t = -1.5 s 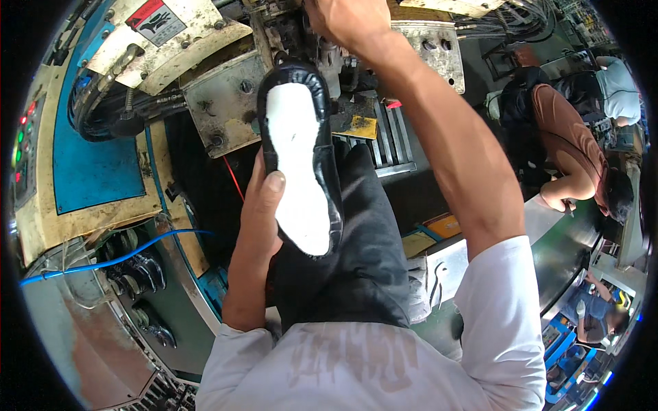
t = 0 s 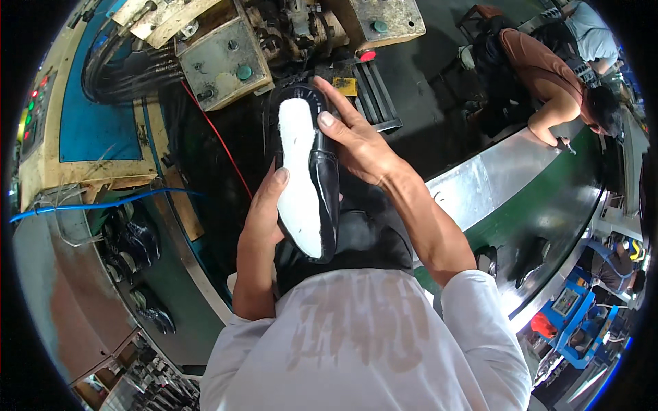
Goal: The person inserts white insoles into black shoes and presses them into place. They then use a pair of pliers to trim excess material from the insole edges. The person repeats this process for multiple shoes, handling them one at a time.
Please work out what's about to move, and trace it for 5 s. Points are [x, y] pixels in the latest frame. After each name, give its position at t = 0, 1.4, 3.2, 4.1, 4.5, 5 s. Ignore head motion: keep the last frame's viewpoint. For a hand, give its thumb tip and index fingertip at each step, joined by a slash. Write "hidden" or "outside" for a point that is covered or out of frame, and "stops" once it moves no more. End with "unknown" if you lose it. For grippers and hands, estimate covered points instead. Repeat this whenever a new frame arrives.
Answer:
black shoe with white insole: [305, 173] [191, 250] hidden hidden hidden hidden
black shoe with white insole: hidden hidden [470, 276] [448, 228] [354, 177] [353, 193]
left hand: [288, 172]/[308, 149] [186, 250]/[172, 252] [174, 247]/[170, 242] [453, 189]/[461, 162] [346, 136]/[344, 112] [348, 159]/[337, 128]
right hand: [321, 114]/[316, 85] [372, 123]/[368, 120] [431, 319]/[430, 324] [453, 239]/[455, 233] [357, 205]/[374, 174] [375, 163]/[376, 145]

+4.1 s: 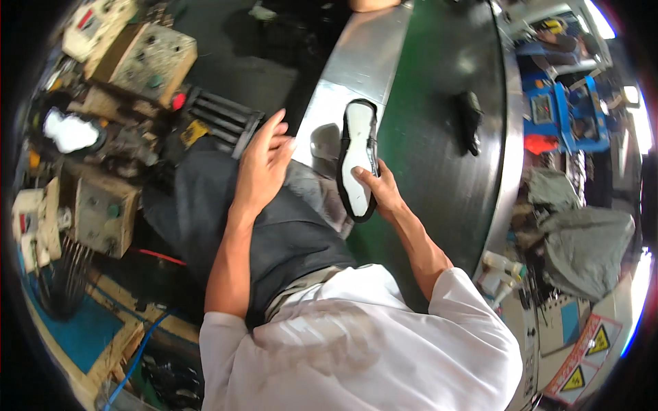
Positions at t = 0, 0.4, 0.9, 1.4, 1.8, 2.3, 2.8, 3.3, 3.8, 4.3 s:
black shoe with white insole: [71, 132] [71, 132] [71, 132] [71, 132] [71, 132] [71, 132] [71, 132] [71, 132] [78, 126] [91, 215]
black shoe with white insole: [359, 159] [230, 206] [240, 219] [235, 228] [210, 231] [227, 235] [208, 189] [210, 189] [202, 116] [78, 109]
left hand: [291, 144]/[281, 115] [170, 203]/[168, 180] [188, 216]/[174, 195] [199, 235]/[168, 207] [215, 283]/[147, 234] [216, 269]/[172, 242] [165, 187]/[165, 181] [166, 193]/[163, 187] [67, 140]/[74, 141] [92, 231]/[99, 209]
right hand: [357, 172]/[364, 160] [230, 236]/[237, 192] [210, 195]/[211, 175] [231, 253]/[234, 200] [234, 238]/[199, 186] [242, 238]/[209, 193] [241, 227]/[196, 215] [244, 215]/[208, 219] [220, 168]/[182, 153] [92, 140]/[65, 137]

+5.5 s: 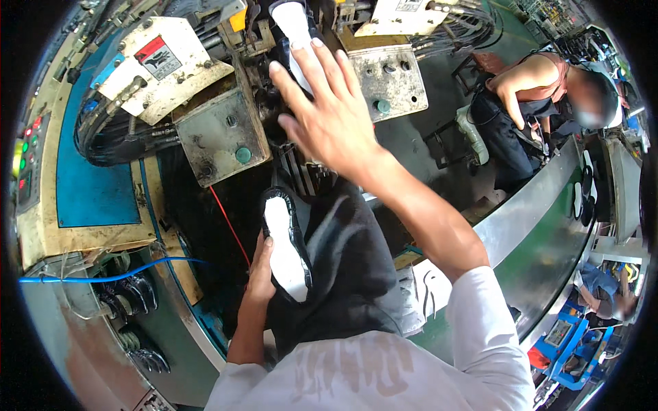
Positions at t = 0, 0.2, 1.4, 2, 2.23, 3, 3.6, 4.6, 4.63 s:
black shoe with white insole: [286, 245] [291, 249] [307, 234] [321, 245] [321, 251] [328, 253] stops
metal pliers: [428, 292] [428, 292] [428, 292] [428, 292] [428, 292] [348, 232] [321, 227] [324, 189] [336, 188]
left hand: [269, 240]/[272, 228] [270, 244]/[290, 234] [297, 233]/[284, 215] [305, 227]/[299, 222] [313, 237]/[300, 223] [328, 256]/[306, 236] [323, 259]/[303, 239] stops
right hand: [295, 122]/[281, 76] [302, 96]/[289, 61] [275, 42]/[265, 17] [372, 158]/[363, 132] [431, 280]/[449, 270] [358, 244]/[365, 249] [327, 233]/[341, 229] [341, 214]/[344, 204] [340, 214]/[342, 203]

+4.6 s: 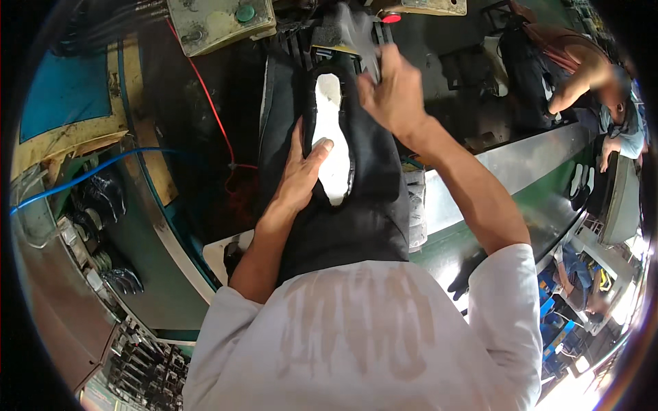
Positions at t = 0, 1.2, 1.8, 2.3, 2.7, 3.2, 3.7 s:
black shoe with white insole: [331, 138] [330, 141] [325, 143] [257, 144] [148, 258] [133, 263] [132, 255]
metal pliers: [365, 48] [354, 81] [403, 139] [426, 147] [407, 126] [433, 106] [505, 132]
left hand: [331, 141]/[308, 121] [319, 139]/[308, 119] [327, 169]/[316, 119] [253, 172]/[230, 138] [168, 250]/[146, 244] [146, 262]/[132, 247] [132, 246]/[119, 253]
right hand: [362, 83]/[367, 71] [369, 110]/[372, 100] [381, 159]/[387, 146] [423, 166]/[422, 154] [406, 141]/[404, 135] [431, 102]/[434, 106] [487, 124]/[486, 121]

